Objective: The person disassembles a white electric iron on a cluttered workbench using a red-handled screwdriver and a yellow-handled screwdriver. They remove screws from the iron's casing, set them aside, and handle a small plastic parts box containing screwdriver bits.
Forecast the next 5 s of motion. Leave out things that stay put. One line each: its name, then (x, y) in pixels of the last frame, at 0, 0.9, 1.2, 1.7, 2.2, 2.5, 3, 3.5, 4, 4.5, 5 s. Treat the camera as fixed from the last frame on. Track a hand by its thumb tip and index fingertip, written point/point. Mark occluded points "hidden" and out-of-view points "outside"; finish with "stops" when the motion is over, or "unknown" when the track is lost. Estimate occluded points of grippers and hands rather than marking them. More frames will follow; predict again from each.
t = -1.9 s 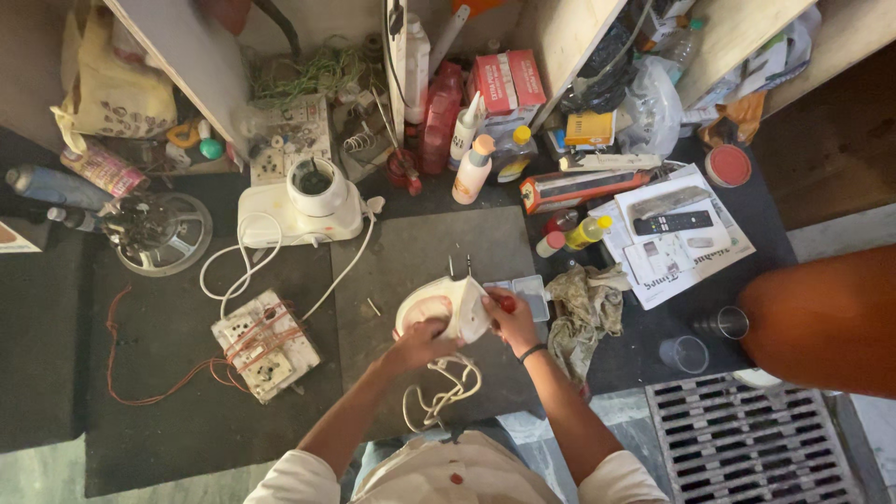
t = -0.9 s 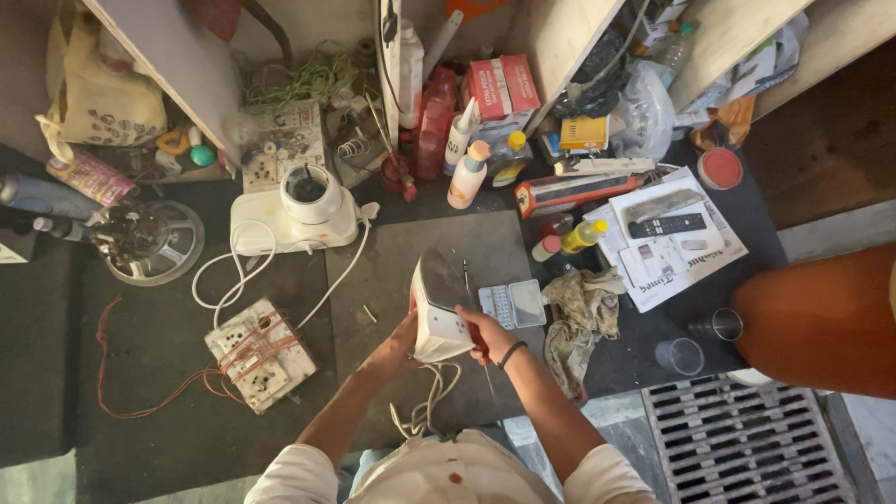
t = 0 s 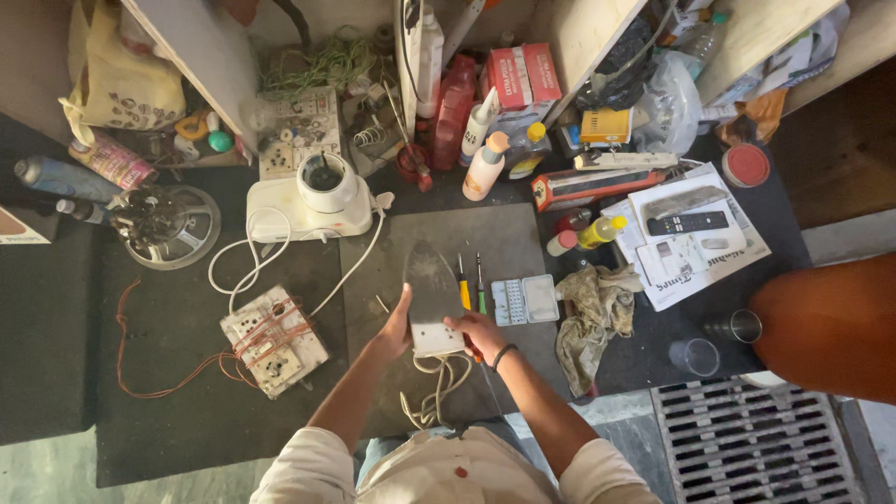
white electric iron: (433, 300) (428, 297) (428, 297) (439, 299) (450, 299) (464, 301) (469, 299) (469, 299) (469, 299) (469, 299) (465, 291)
red-handled screwdriver: (477, 358) (534, 320) (527, 342) (529, 338) (533, 318) (542, 312) (512, 306) (509, 314) (506, 307) (502, 305) (543, 314)
left hand: (405, 289)/(433, 298) (419, 304)/(431, 303) (419, 306)/(429, 301) (421, 300)/(431, 299) (427, 296)/(433, 299) (455, 288)/(454, 298) (460, 291)/(436, 280) (440, 287)/(457, 284) (423, 279)/(442, 279) (454, 293)/(467, 292) (471, 287)/(456, 287)
right hand: (447, 319)/(456, 330) (551, 301)/(539, 292) (555, 327)/(537, 322) (522, 339)/(527, 331) (570, 301)/(556, 309) (599, 309)/(574, 310) (559, 306)/(546, 311) (554, 313)/(539, 320) (553, 309)/(539, 310) (550, 304)/(540, 308) (587, 325)/(570, 322)

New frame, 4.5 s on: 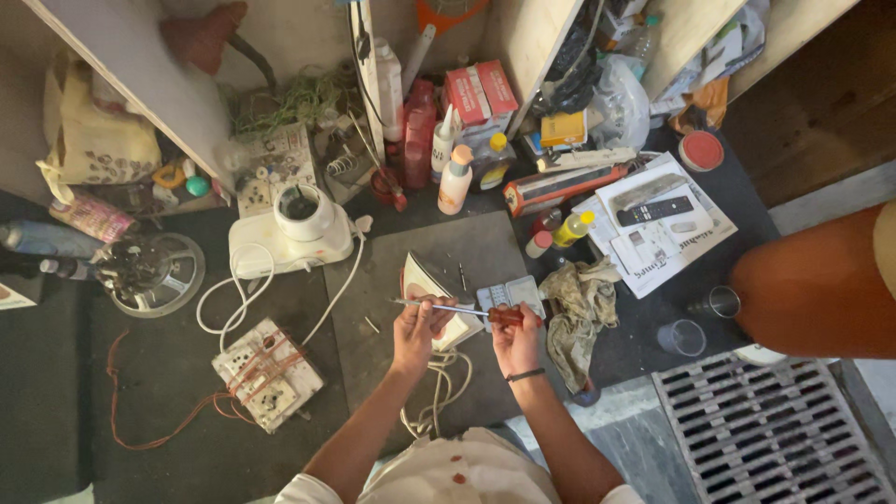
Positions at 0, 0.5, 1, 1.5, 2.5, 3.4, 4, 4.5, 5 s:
white electric iron: (438, 302) (443, 304) (447, 303) (422, 310) (415, 319) stops
red-handled screwdriver: (479, 312) (521, 317) (545, 327) (529, 335) (504, 353) stops
left hand: (425, 303)/(438, 300) (449, 300)/(436, 301) (462, 292)/(447, 313) (408, 320)/(422, 318) (403, 333)/(420, 326) (407, 335)/(423, 331) stops
right hand: (525, 305)/(516, 310) (564, 322)/(548, 321) (586, 325)/(575, 325) (569, 323)/(563, 326) (528, 344)/(528, 346) stops

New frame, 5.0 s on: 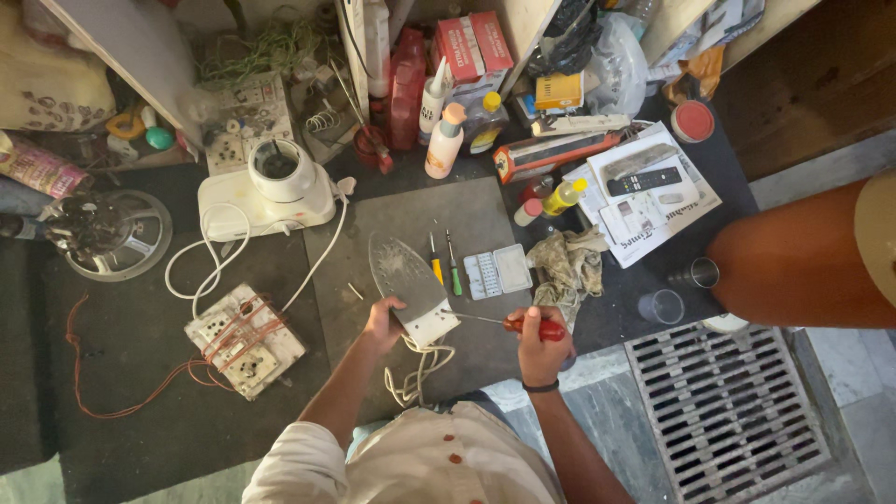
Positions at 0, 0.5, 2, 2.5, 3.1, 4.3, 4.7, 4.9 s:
red-handled screwdriver: (504, 322) (502, 316) (483, 312) (481, 312) (493, 316) (504, 317) (495, 324) (492, 324)
right hand: (532, 307)/(528, 313) (523, 299)/(520, 306) (473, 314)/(500, 298) (477, 319)/(491, 305) (498, 324)/(501, 310) (515, 313)/(514, 315) (503, 333)/(500, 319) (499, 334)/(497, 321)

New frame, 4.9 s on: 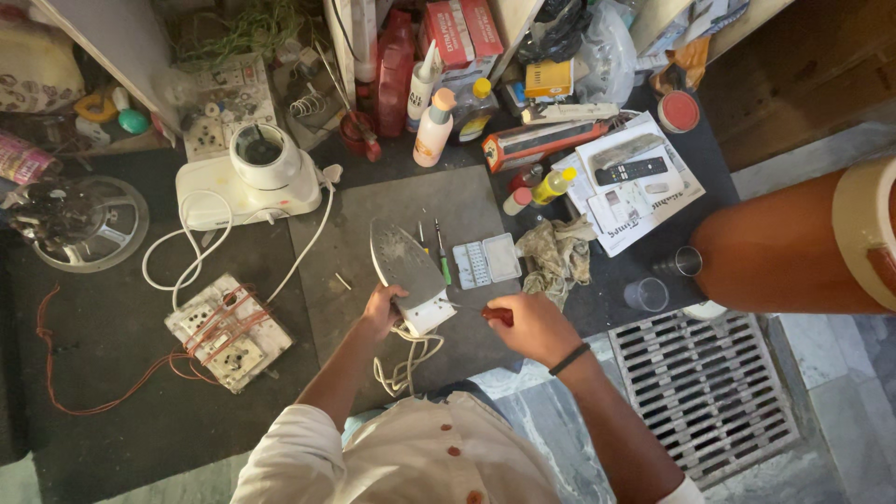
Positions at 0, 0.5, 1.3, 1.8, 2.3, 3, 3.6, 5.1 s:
red-handled screwdriver: (484, 312) (476, 314) (468, 309) (471, 316) (480, 321) (477, 307) (461, 309) (460, 309)
right hand: (492, 322)/(490, 309) (481, 324)/(479, 318) (471, 319)/(475, 317) (482, 330)/(479, 324) (481, 337)/(494, 329) (485, 311)/(492, 311) (480, 320)/(487, 324) (476, 317)/(486, 326)

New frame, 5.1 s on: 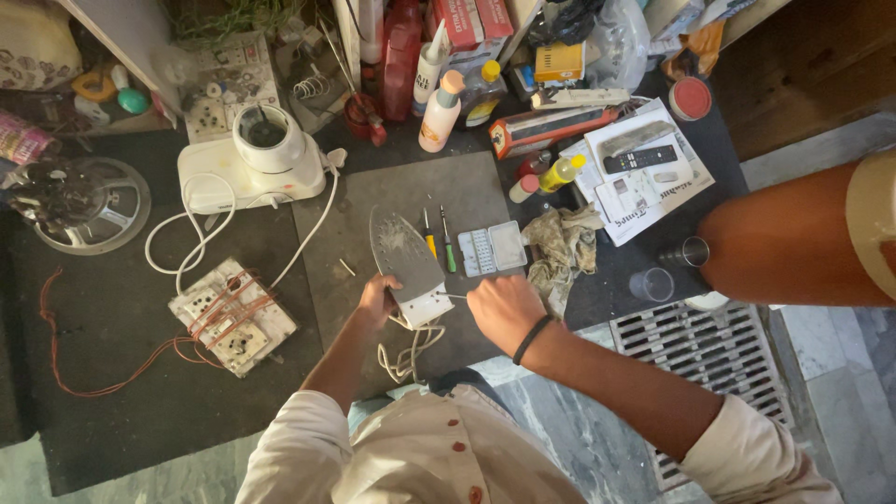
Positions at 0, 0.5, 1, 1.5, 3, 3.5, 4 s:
red-handled screwdriver: (463, 297) (453, 297) (478, 297) (488, 301) (481, 296) stops
right hand: (479, 305)/(489, 313) (475, 303)/(470, 296) (484, 302)/(501, 300) (493, 302)/(513, 299) (487, 298)/(508, 301) stops

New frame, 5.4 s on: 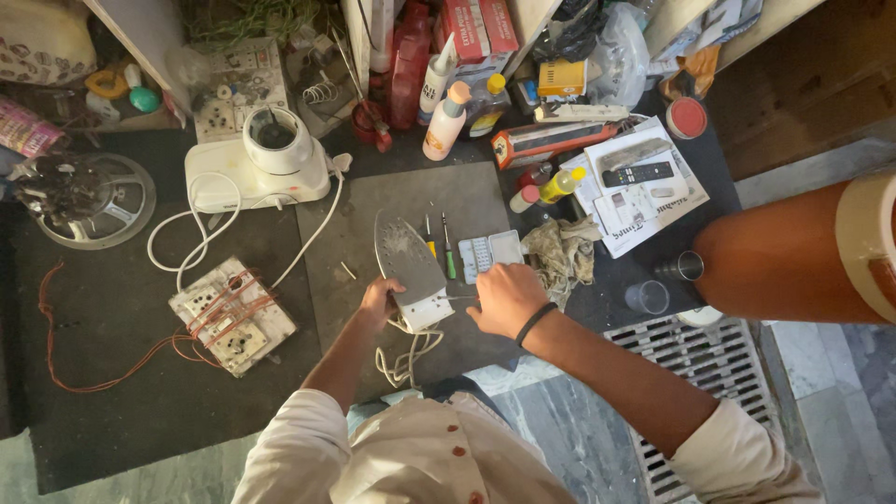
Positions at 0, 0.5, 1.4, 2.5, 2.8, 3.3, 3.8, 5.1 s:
right hand: (474, 311)/(491, 305) (478, 291)/(484, 293) (487, 303)/(491, 302) (487, 296)/(489, 294) (476, 310)/(497, 303) (478, 307)/(494, 299) (490, 301)/(495, 300) (486, 305)/(492, 291)

